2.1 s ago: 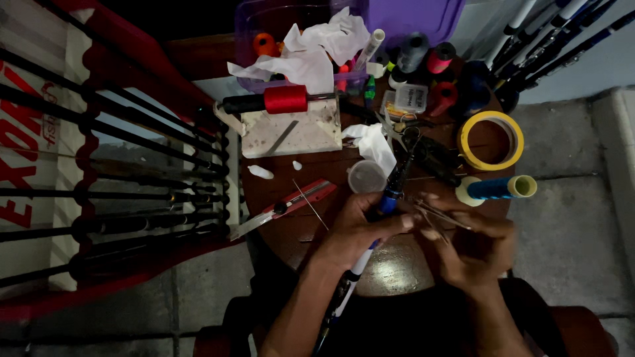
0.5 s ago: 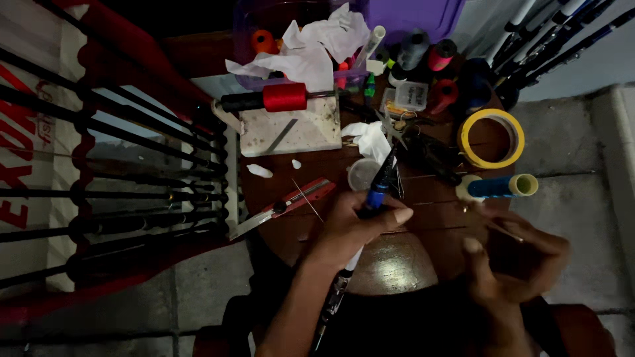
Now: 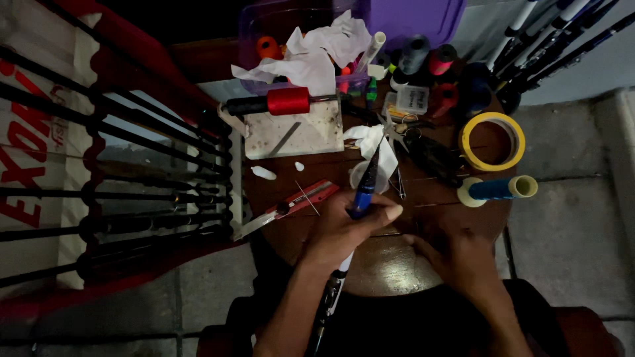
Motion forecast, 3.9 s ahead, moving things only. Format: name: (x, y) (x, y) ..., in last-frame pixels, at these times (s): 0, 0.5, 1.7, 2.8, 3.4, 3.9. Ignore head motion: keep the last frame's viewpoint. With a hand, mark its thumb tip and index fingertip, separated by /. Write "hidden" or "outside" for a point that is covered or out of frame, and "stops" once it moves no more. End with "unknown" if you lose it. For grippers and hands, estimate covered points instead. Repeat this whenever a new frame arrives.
blue, white and black telescopic fishing rod: (351, 245) (355, 247) (382, 248) (375, 239) stops
left hand: (396, 210)/(396, 209) (398, 212)/(395, 212) (421, 223)/(410, 238) (408, 199)/(406, 189) (407, 193)/(395, 162) (410, 192)/(401, 167)
right hand: (411, 241)/(422, 218) (405, 224)/(400, 222) (423, 199)/(418, 204) (435, 183)/(427, 183) (438, 179)/(434, 184) (435, 181)/(435, 185)

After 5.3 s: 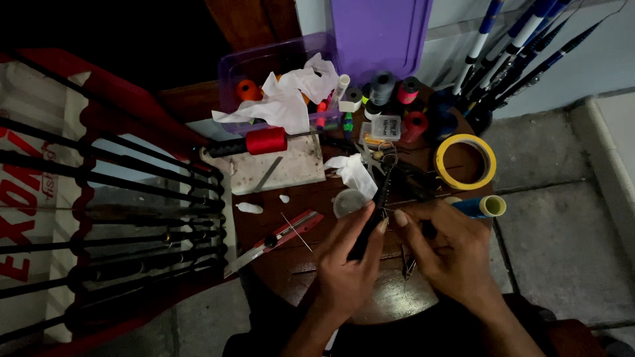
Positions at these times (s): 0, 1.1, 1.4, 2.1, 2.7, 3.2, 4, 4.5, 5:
blue, white and black telescopic fishing rod: (352, 268) (360, 272) (358, 270) (356, 272) (361, 272) (334, 260) (321, 258) stops
thin pale stick: (298, 233) (298, 233) (298, 233) (298, 233) (298, 233) (298, 233) (354, 232) (382, 232) (382, 231)
left hand: (382, 226)/(375, 206) (385, 241)/(375, 213) (385, 233)/(371, 205) (387, 235)/(374, 206) (390, 242)/(380, 215) (359, 218)/(347, 191) (342, 211)/(326, 188) (343, 214)/(328, 193) (345, 215)/(328, 194)
right hand: (403, 217)/(400, 218) (399, 232)/(394, 225) (399, 238)/(393, 239) (408, 238)/(402, 226) (410, 233)/(399, 220) (393, 274)/(385, 268) (334, 268)/(341, 268) (388, 239)/(390, 234) (385, 235)/(392, 239)

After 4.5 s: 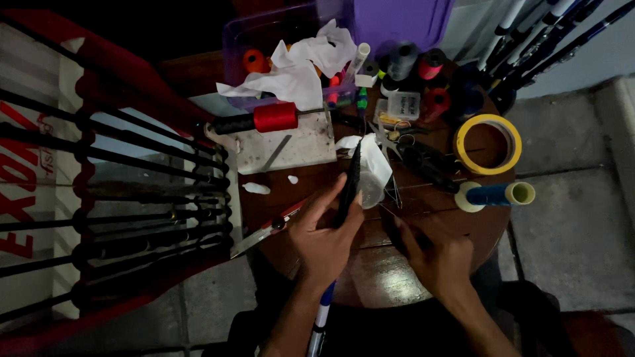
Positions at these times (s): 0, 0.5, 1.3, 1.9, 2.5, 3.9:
blue, white and black telescopic fishing rod: (335, 248) (337, 248) (342, 264) (326, 258) (326, 259) (362, 267)
thin pale stick: (399, 218) (399, 218) (442, 258) (482, 231) (419, 233) (484, 276)
left hand: (359, 199)/(344, 176) (361, 200)/(344, 177) (372, 218)/(356, 192) (345, 206)/(327, 183) (347, 211)/(327, 188) (393, 233)/(384, 214)
right hand: (402, 224)/(405, 219) (400, 221)/(407, 225) (454, 269)/(459, 277) (489, 246)/(488, 243) (417, 233)/(416, 220) (458, 261)/(463, 257)

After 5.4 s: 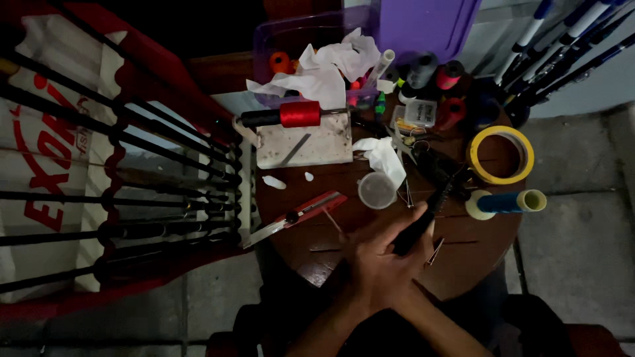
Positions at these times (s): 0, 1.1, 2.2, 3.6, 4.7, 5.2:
blue, white and black telescopic fishing rod: (389, 261) (377, 265) (377, 272) (376, 268) (375, 264) (383, 261)
metal nail clipper: (436, 252) hidden (445, 221) (435, 209) hidden (437, 259)
thin pale stick: (335, 225) (319, 217) stops
left hand: (430, 226)/(425, 208) (411, 235)/(401, 204) (414, 242)/(397, 197) (418, 232)/(412, 208) (412, 228)/(400, 213) (412, 231)/(403, 219)
right hand: (379, 313)/(377, 301) (426, 250)/(435, 232) (461, 243)/(426, 193) (452, 230)/(411, 198) (422, 265)/(437, 255) (452, 233)/(444, 239)

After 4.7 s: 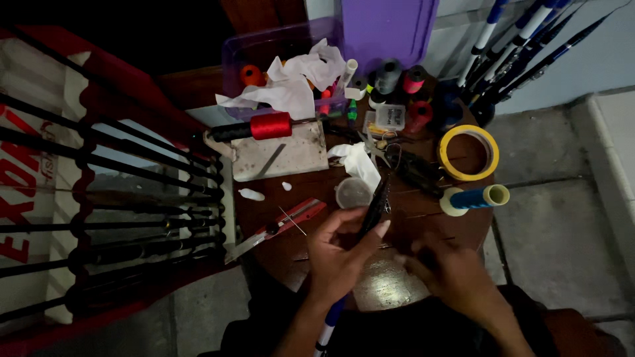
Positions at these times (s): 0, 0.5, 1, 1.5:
left hand: (386, 227)/(374, 213) (386, 229)/(377, 218) (390, 238)/(372, 228) (366, 225)/(379, 220)
right hand: (402, 262)/(415, 252) (422, 228)/(416, 235) (436, 236)/(430, 240) (441, 226)/(440, 232)

